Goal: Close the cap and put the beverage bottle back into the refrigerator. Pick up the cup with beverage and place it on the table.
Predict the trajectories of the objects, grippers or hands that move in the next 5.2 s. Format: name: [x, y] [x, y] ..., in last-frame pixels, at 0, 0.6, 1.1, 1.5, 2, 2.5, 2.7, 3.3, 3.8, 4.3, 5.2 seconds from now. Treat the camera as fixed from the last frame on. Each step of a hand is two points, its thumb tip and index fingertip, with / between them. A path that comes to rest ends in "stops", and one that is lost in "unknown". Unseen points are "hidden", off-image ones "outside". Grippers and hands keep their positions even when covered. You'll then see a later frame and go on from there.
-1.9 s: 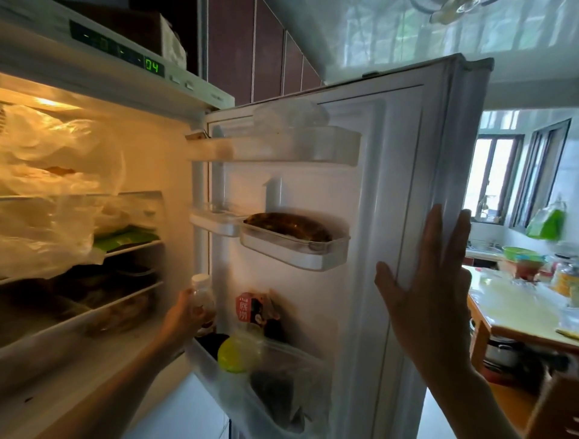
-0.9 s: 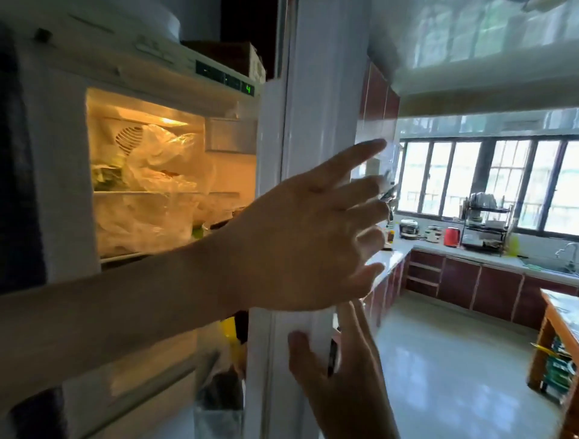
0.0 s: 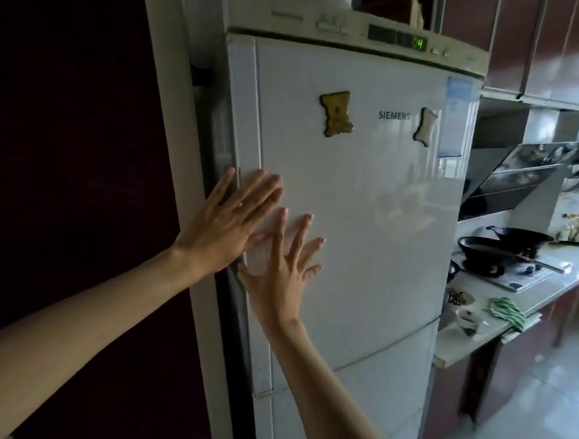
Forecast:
white upper refrigerator door: [353, 208] [450, 298] stops
white cup of amber beverage: [468, 323] [468, 323] [468, 323] [468, 323] [468, 323] [468, 323] [466, 322] [514, 313] outside outside outside
left hand: [268, 229]/[278, 185] [408, 345]/[389, 323] [514, 391]/[496, 375] [507, 360]/[486, 348] [491, 341]/[467, 328] [484, 331]/[456, 319] [482, 326]/[462, 314] [525, 317]/[510, 303] outside outside outside
right hand: [235, 265]/[287, 214] [446, 353]/[452, 324] outside [570, 402]/[578, 403] [541, 354]/[545, 352] [491, 325]/[487, 310] [477, 324]/[471, 310] [522, 309]/[518, 303] outside outside outside

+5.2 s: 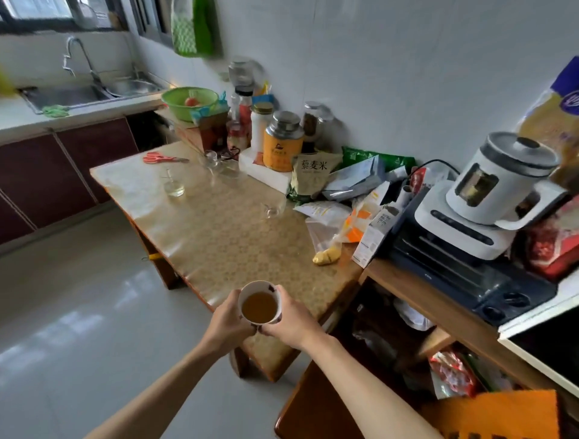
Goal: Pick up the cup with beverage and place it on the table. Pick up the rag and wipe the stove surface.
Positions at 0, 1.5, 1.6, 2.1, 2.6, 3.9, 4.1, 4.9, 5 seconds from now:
white cup of amber beverage: [260, 305] [276, 279] [276, 279] [276, 275] [276, 275] hidden hidden hidden hidden
left hand: [258, 332]/[251, 300] [271, 289]/[270, 269] [271, 286]/[270, 267] [231, 305]/[219, 282] outside unknown
right hand: [256, 329]/[267, 289] [271, 286]/[296, 263] [272, 286]/[297, 262] [239, 284]/[243, 268] outside unknown

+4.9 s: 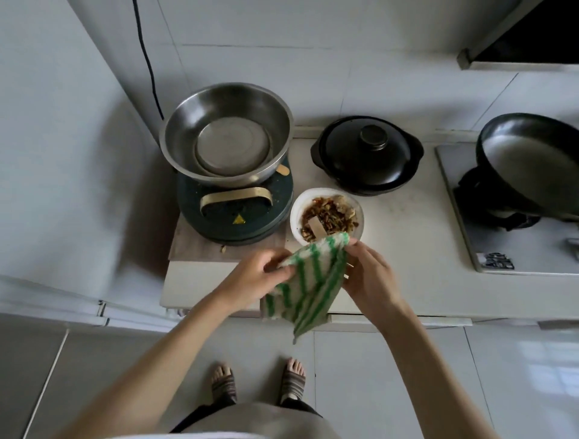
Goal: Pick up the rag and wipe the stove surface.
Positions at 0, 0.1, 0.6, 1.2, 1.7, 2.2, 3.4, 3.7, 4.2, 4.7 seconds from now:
green and white striped rag: [309, 284] [300, 283] [311, 303] [334, 283] [334, 284] [277, 289] [282, 292] [191, 290] [291, 287] [318, 284]
left hand: [301, 272]/[303, 256] [283, 260]/[289, 263] [291, 267]/[293, 270] [225, 325]/[227, 328] [170, 313]/[160, 291] [168, 319]/[158, 287] [175, 328]/[159, 290] [174, 325]/[164, 293] [160, 335]/[153, 290] [174, 338]/[172, 289]
right hand: [345, 248]/[333, 250] [343, 244]/[329, 245] [341, 270]/[340, 266] [319, 284]/[333, 262] [314, 279]/[332, 261] [254, 296]/[270, 275] [260, 305]/[274, 282] [171, 300]/[176, 275] [274, 291]/[283, 270] [296, 286]/[311, 267]

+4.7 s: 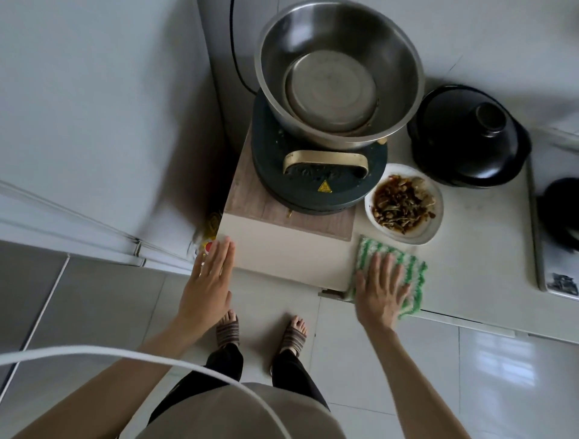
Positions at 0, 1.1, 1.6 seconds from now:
green and white striped rag: [388, 274] [406, 277] [280, 256]
right hand: [365, 271]/[380, 254] [378, 272]/[398, 258] [255, 260]/[259, 235]

